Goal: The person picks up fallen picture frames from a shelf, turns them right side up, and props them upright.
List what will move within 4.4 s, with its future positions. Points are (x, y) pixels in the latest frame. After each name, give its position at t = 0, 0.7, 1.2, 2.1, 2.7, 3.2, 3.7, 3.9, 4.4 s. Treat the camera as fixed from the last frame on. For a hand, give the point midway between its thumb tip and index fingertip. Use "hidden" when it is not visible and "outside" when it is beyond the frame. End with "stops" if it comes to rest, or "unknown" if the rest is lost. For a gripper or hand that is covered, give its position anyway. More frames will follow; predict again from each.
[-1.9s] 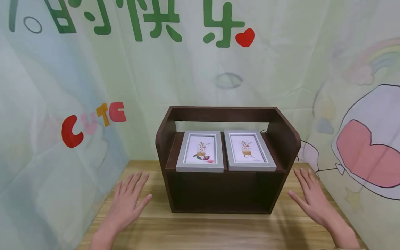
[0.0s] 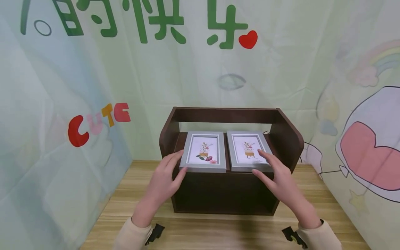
gray picture frame with flower print and dark leaves: (204, 151) (204, 151) (204, 151) (204, 150) (204, 150) (205, 148) (205, 143) (206, 140) (206, 136)
left hand: (179, 160) (186, 146) (186, 142) (184, 144) (181, 145) (181, 143) (181, 139) (180, 138) (181, 135)
right hand: (248, 161) (223, 151) (212, 146) (209, 149) (212, 147) (214, 144) (217, 140) stops

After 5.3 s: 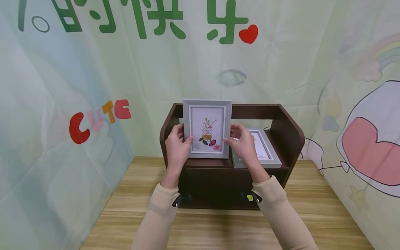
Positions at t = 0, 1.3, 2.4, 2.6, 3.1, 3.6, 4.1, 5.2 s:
gray picture frame with flower print and dark leaves: (207, 129) (207, 129) (210, 127) (209, 127) (211, 127) (213, 127) stops
left hand: (182, 130) (184, 136) (190, 146) (192, 146) (196, 147) (199, 147) (200, 148) (211, 152)
right hand: (219, 132) (218, 129) (219, 125) (220, 124) (219, 116) (215, 109) (206, 108) (206, 112)

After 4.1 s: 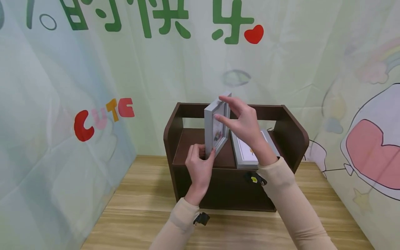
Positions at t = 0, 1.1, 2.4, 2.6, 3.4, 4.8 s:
left hand: (204, 148) (214, 152) (207, 150) (206, 149) (193, 145) (189, 146)
right hand: (210, 108) (210, 112) (212, 112) (212, 112) (205, 113) (198, 115)

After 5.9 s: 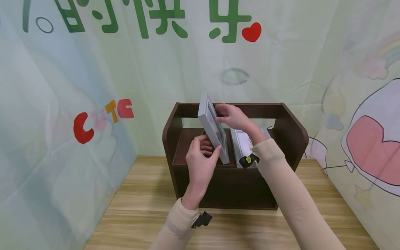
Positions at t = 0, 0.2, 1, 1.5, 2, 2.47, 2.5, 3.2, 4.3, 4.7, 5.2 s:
gray picture frame with flower print and dark leaves: (213, 128) (213, 128) (209, 128) (207, 127) (207, 126) (209, 125) (209, 125) (209, 124) (202, 125) stops
left hand: (208, 141) (210, 141) (199, 140) (189, 135) (184, 132) (184, 130) (184, 130) (184, 127) (179, 129) (179, 128) (206, 128)
right hand: (208, 113) (207, 116) (212, 117) (216, 118) (219, 121) (221, 124) (221, 124) (222, 130) (214, 130) (213, 131) (231, 128)

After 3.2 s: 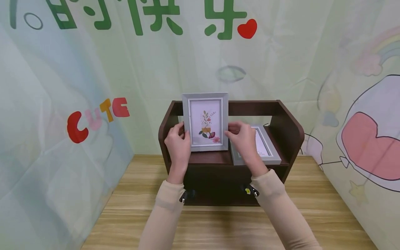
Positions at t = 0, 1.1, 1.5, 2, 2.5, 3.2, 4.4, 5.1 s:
gray picture frame with flower print and dark leaves: (206, 122) (198, 123) stops
gray picture frame with orange planter print: (252, 144) (252, 144) (252, 144) (252, 144) (252, 144) (251, 143) (251, 137) (250, 130)
left hand: (180, 126) (175, 127) (175, 127) (202, 126) (226, 140) (227, 143) (227, 140) (224, 136)
right hand: (218, 128) (211, 129) (210, 129) (227, 126) (252, 128) (257, 137) (264, 131) (263, 128)

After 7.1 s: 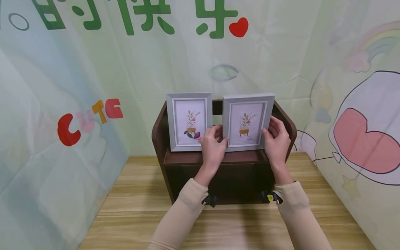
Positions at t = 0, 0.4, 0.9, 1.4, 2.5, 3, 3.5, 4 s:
left hand: (218, 132) (219, 133) (220, 136) (222, 138) (229, 142) (232, 142) (236, 144) (239, 145)
right hand: (258, 122) (257, 121) (255, 119) (258, 117) (246, 102) (239, 106) stops

